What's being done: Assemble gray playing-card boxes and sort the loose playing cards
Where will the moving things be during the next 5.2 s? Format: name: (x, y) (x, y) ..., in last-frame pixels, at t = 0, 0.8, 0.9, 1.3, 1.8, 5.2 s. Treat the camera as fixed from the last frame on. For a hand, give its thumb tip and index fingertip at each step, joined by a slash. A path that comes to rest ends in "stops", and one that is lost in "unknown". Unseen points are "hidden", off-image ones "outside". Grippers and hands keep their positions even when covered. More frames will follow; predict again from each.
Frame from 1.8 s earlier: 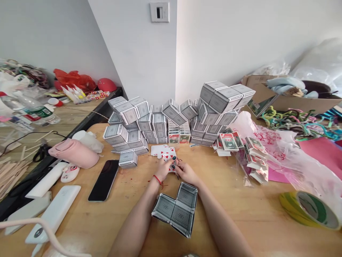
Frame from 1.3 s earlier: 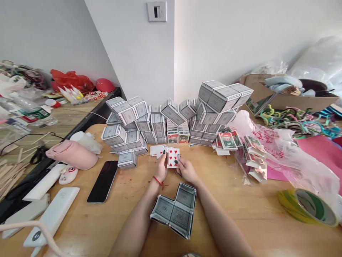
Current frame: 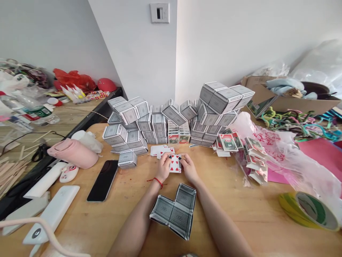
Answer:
left hand: (171, 160)/(174, 158) (171, 162)/(175, 161) (172, 161)/(175, 158) (174, 159)/(174, 163) (175, 160)/(173, 165) unknown

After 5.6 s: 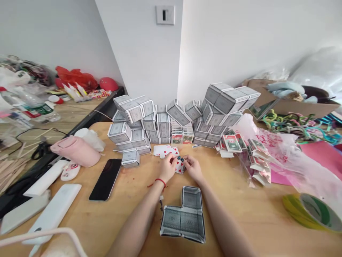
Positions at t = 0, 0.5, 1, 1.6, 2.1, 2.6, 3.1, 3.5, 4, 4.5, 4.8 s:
folded pair of playing cards: (180, 165) (179, 155) (177, 159) (180, 159) (179, 160) (181, 161) (181, 162) (180, 162) (179, 165) (177, 166) (176, 167)
left hand: (177, 159)/(177, 163) (176, 156)/(175, 157) (175, 156)/(175, 159) (176, 157)/(178, 154) (176, 157)/(178, 153) (177, 158)/(179, 156) (175, 158)/(177, 158) (176, 158)/(178, 157) (176, 158)/(176, 158) (176, 161)/(176, 160) (175, 159)/(174, 160)
right hand: (182, 160)/(182, 162) (184, 157)/(186, 155) (181, 158)/(180, 158) (184, 156)/(186, 156) (184, 158)/(184, 156) (185, 159)/(185, 157) (185, 161)/(182, 160) (185, 161)/(181, 157) (183, 161)/(178, 156) (181, 162)/(178, 164) (179, 162)/(176, 163)

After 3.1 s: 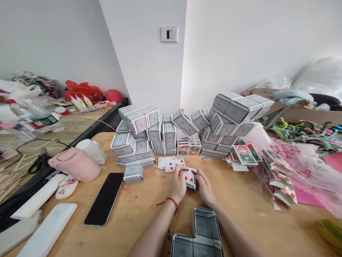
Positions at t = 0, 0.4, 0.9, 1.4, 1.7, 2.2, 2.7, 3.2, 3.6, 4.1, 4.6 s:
folded pair of playing cards: (190, 177) (189, 177) (188, 180) (186, 182) (185, 182) (185, 178) (185, 177) (187, 172) (188, 175) (188, 173) (188, 172)
left hand: (183, 173)/(186, 173) (184, 172)/(186, 171) (184, 172)/(184, 172) (185, 176)/(184, 175) (183, 173)/(182, 174) (185, 172)/(184, 176) (183, 170)/(183, 175) (182, 169)/(183, 174) (185, 172)/(184, 181) (185, 172)/(183, 165) (184, 174)/(187, 167)
right hand: (195, 175)/(191, 174) (194, 175)/(189, 171) (192, 176)/(186, 170) (190, 177)/(187, 179) (189, 177)/(185, 178) (188, 176)/(186, 177) (187, 175)/(185, 176) (193, 171)/(192, 173) (192, 171)/(191, 181) (191, 172)/(190, 172) (192, 171)/(188, 165)

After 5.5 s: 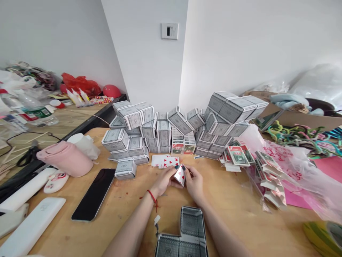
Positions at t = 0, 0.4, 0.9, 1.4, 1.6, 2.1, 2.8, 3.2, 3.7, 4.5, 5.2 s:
folded pair of playing cards: (180, 176) (180, 177) (179, 174) (182, 169) (183, 170) stops
left hand: (178, 170)/(180, 172) (178, 172)/(185, 175) (176, 171)/(181, 172) (181, 178)/(178, 176) (181, 178)/(181, 178) (180, 180)/(181, 163) (179, 180)/(181, 163) (179, 181)/(181, 163) stops
right hand: (185, 169)/(181, 168) (185, 169)/(181, 169) (195, 165)/(193, 165) (187, 168)/(185, 167) (184, 169)/(184, 169) (186, 169)/(187, 171) (183, 169)/(183, 163) (182, 169)/(184, 164) (182, 170)/(184, 165) (184, 169)/(183, 165) (185, 168)/(184, 167)

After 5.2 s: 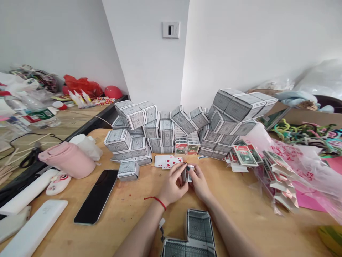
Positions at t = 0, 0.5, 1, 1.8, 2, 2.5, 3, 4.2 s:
left hand: (184, 183)/(187, 166) (185, 183)/(188, 165) (185, 183)/(188, 166) (183, 182)/(185, 169) (180, 172)/(180, 170) (185, 177)/(182, 168) (188, 182)/(185, 163) (181, 179)/(182, 164)
right hand: (190, 168)/(188, 167) (189, 169)/(188, 167) (188, 168)/(188, 168) (187, 177)/(189, 165) (183, 180)/(190, 163) (184, 180)/(192, 164) (193, 174)/(191, 162) (189, 171)/(186, 178)

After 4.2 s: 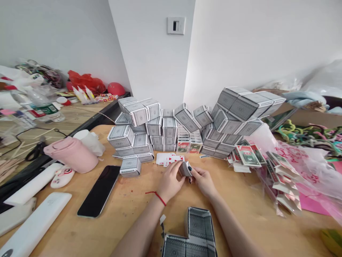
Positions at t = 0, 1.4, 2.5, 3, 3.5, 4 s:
left hand: (183, 176)/(183, 162) (184, 178)/(184, 163) (184, 171)/(183, 163) (187, 174)/(186, 177) stops
right hand: (191, 169)/(188, 176) (188, 175)/(187, 165) (190, 170)/(188, 171) (191, 170)/(190, 183) stops

